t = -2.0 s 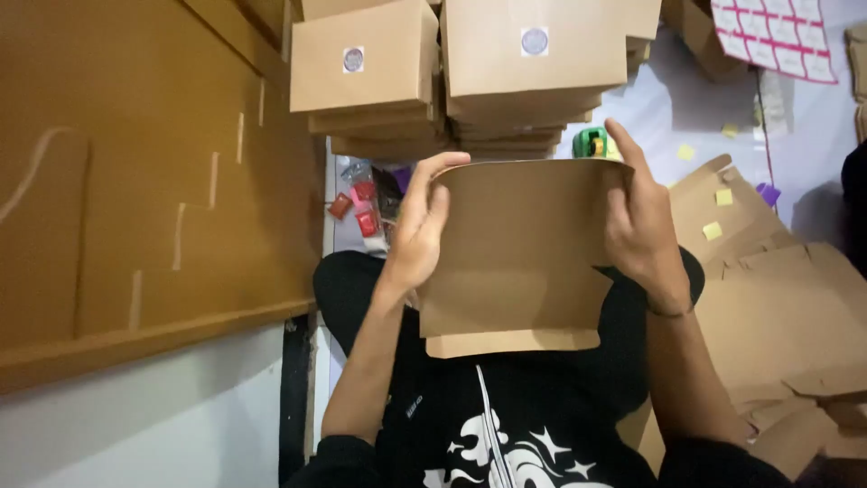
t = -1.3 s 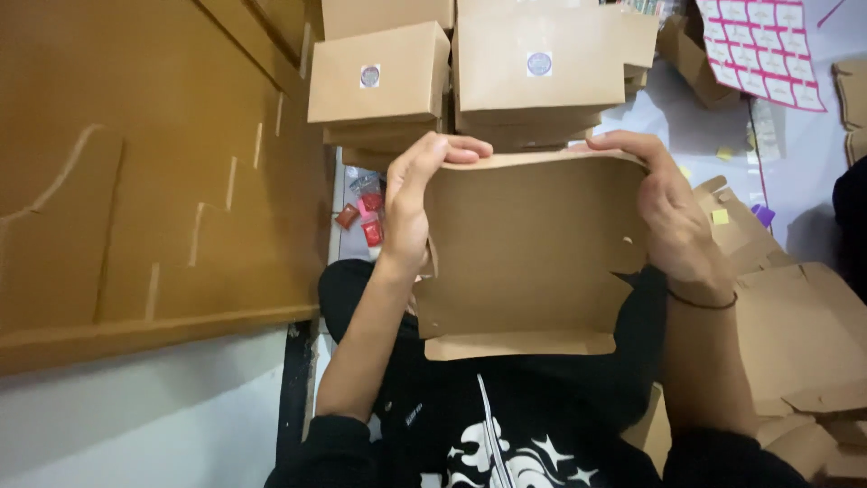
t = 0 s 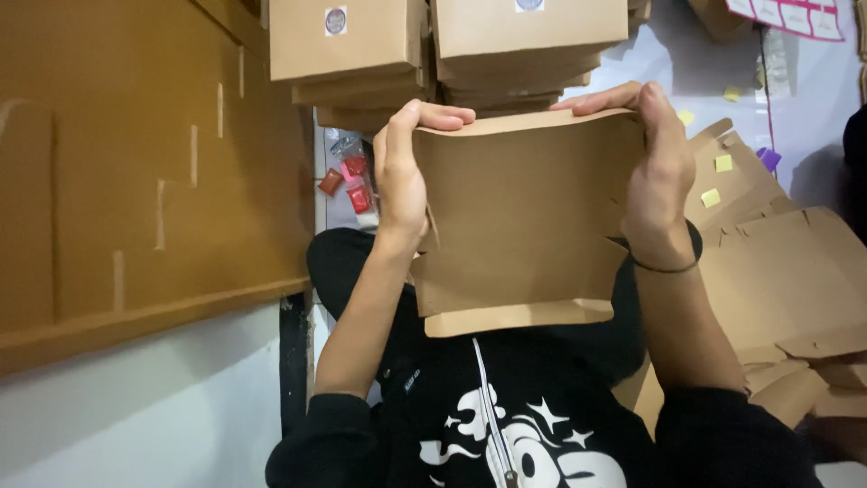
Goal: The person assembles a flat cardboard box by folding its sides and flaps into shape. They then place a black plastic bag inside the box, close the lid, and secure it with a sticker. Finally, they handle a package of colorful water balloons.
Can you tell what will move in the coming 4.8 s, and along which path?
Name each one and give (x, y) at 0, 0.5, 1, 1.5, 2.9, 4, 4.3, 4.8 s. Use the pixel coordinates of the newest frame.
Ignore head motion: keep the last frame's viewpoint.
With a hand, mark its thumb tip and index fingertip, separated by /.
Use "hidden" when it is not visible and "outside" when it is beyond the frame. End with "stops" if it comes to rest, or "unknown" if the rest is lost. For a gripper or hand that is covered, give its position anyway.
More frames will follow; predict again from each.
brown foldable cardboard box: (523, 220) (495, 200) (528, 157) (521, 166) (528, 121) (521, 121) (500, 125) (445, 119)
left hand: (412, 113)/(459, 137) (346, 105)/(392, 109) (396, 176)/(423, 164) (408, 195)/(432, 174) (425, 217)/(449, 200) (434, 202)/(452, 197) (439, 206)/(450, 204) (414, 198)/(427, 190)
right hand: (658, 92)/(583, 113) (639, 147)/(604, 106) (620, 162)/(605, 156) (617, 187)/(595, 146) (622, 182)/(610, 170) (593, 192)/(589, 179) (585, 192)/(586, 215) (604, 187)/(566, 148)

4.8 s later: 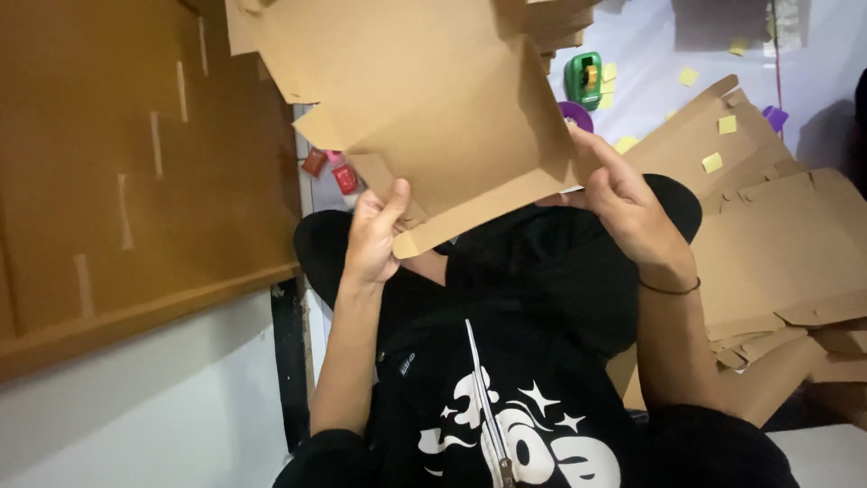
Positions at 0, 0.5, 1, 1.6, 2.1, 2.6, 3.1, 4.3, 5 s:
brown foldable cardboard box: (427, 95) (449, 110) (563, 258) (518, 202) (541, 178) (544, 171) (538, 171) (535, 168) (539, 182)
left hand: (399, 182)/(414, 172) (403, 250)/(412, 275) (538, 187)/(551, 187) (531, 178)/(528, 176) (522, 192)/(519, 186) (525, 203)/(522, 199) (523, 205)/(514, 198) (515, 210)/(510, 206) (511, 214)/(505, 214)
right hand: (601, 170)/(562, 124) (597, 186)/(609, 177) (604, 188)/(594, 184) (585, 174)/(591, 155) (527, 194)/(532, 188) (529, 206)/(532, 201) (522, 204)/(523, 205) (511, 210)/(514, 203) (508, 223)/(513, 208)

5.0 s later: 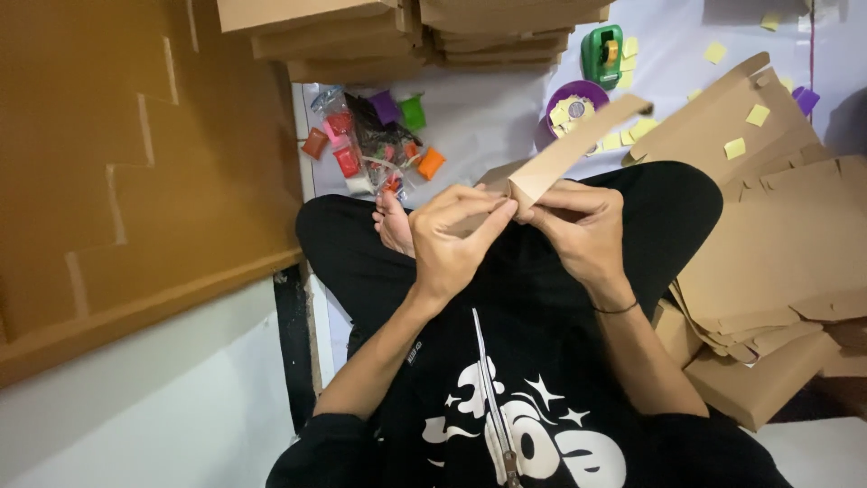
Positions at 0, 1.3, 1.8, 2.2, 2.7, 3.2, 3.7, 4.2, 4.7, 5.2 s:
brown foldable cardboard box: (545, 169) (548, 173) (543, 165) (546, 174) (543, 149) (546, 167) (536, 171) (524, 156) (528, 157) (532, 161)
left hand: (514, 203)/(508, 204) (509, 207)/(509, 207) (506, 205)/(508, 208) (512, 210)/(513, 210) (515, 208)/(513, 198) (517, 208)/(512, 209) (516, 224)/(506, 219) (505, 206)/(503, 203) (506, 210)/(503, 207) (510, 212)/(504, 208)
right hand: (511, 212)/(517, 197) (522, 217)/(523, 199) (516, 216)/(516, 202) (518, 217)/(519, 205) (517, 202)/(521, 175) (516, 219)/(523, 201) (516, 227)/(522, 212) (514, 206)/(518, 193) (515, 206)/(513, 203) (510, 207)/(513, 203)

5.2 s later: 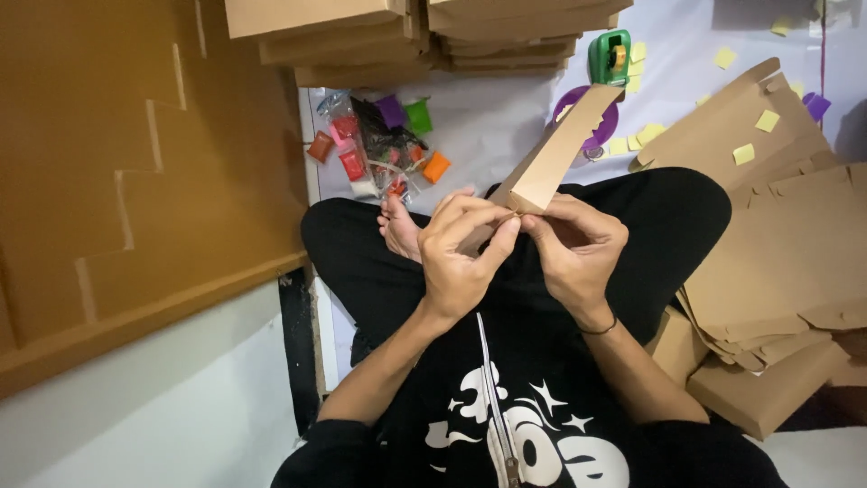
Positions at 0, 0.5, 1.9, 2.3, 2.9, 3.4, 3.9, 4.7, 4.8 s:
brown foldable cardboard box: (542, 165) (509, 154) (526, 163) (538, 178) (536, 176) (540, 176) (535, 170) (490, 241) (492, 246)
left hand: (518, 216)/(513, 212) (520, 225)/(513, 221) (521, 229)/(515, 227) (515, 225)/(510, 226) (514, 213)/(499, 183) (506, 218)/(495, 175) (503, 209)/(503, 179) (459, 176)/(468, 132) (459, 168)/(472, 136)
right hand: (518, 211)/(522, 208) (518, 222)/(521, 211) (524, 223)/(527, 221) (524, 227)/(526, 221) (511, 212)/(509, 211) (505, 208)/(503, 212) (511, 201)/(509, 194) (534, 157)/(534, 116) (550, 122)/(527, 115)

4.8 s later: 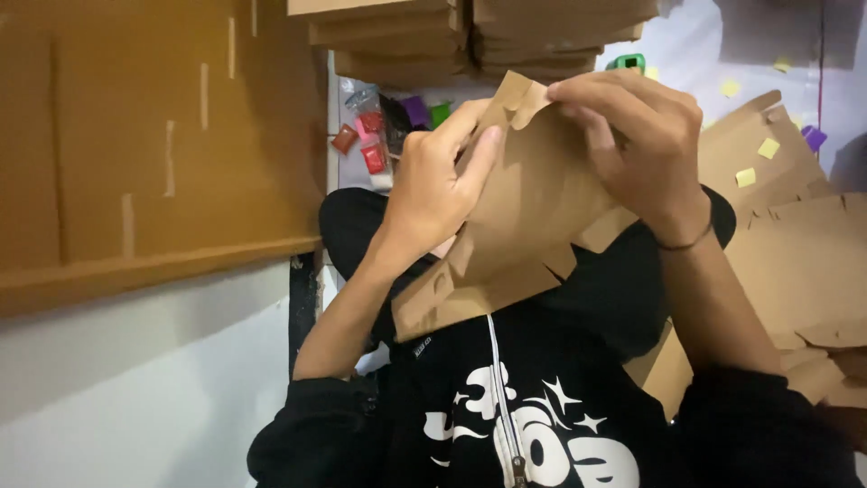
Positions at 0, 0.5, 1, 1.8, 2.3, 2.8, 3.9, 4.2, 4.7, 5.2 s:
brown foldable cardboard box: (515, 217) (500, 215) (491, 234) (489, 238) (494, 237) (496, 231) (495, 232) (488, 236) stops
left hand: (491, 137)/(505, 109) (490, 151)/(493, 132) (498, 158)/(500, 145) (499, 160)/(499, 160) (493, 159)/(496, 161) (490, 164)/(494, 161) (493, 168)/(494, 165) (493, 174)/(496, 172) (486, 168)/(491, 171) (489, 178)/(491, 175)
right hand: (576, 103)/(557, 92) (541, 128)/(514, 125) (520, 156)/(539, 136) (517, 161)/(534, 139) (508, 167)/(549, 126) (507, 174)/(559, 121) (505, 172)/(549, 121) (505, 178)/(564, 125) (510, 185)/(573, 125) (494, 183)/(582, 119)

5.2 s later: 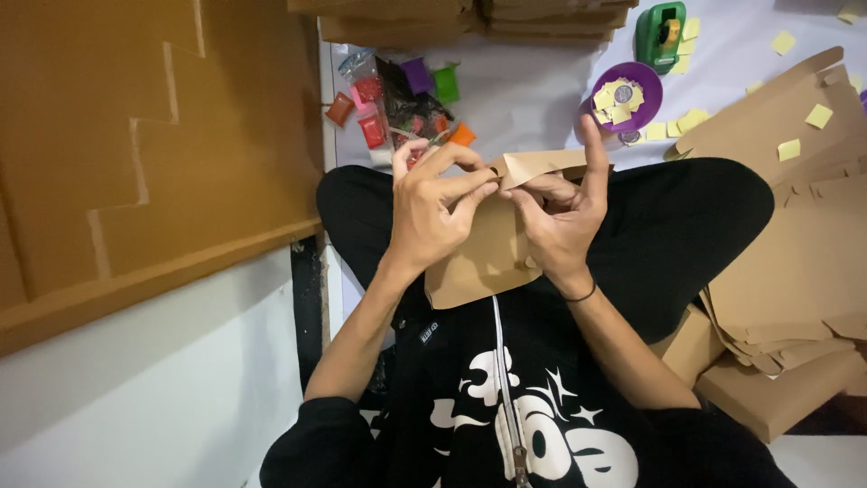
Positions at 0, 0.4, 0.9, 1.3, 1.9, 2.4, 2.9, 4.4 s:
brown foldable cardboard box: (490, 241) (495, 235) (498, 246) (496, 252) (489, 248) (482, 239) (481, 251) (482, 224)
left hand: (497, 181)/(499, 177) (506, 186)/(504, 169) (500, 177)/(499, 150) (498, 181)/(497, 153) (495, 178)/(494, 148) (495, 176)/(491, 146) (474, 171)/(480, 145) (400, 156)/(414, 118)
right hand: (503, 182)/(605, 114) (517, 176)/(607, 120) (515, 178)/(591, 130) (513, 175)/(564, 146) (508, 176)/(561, 142) (492, 184)/(547, 152) (483, 182)/(513, 157) (562, 146)/(571, 129)

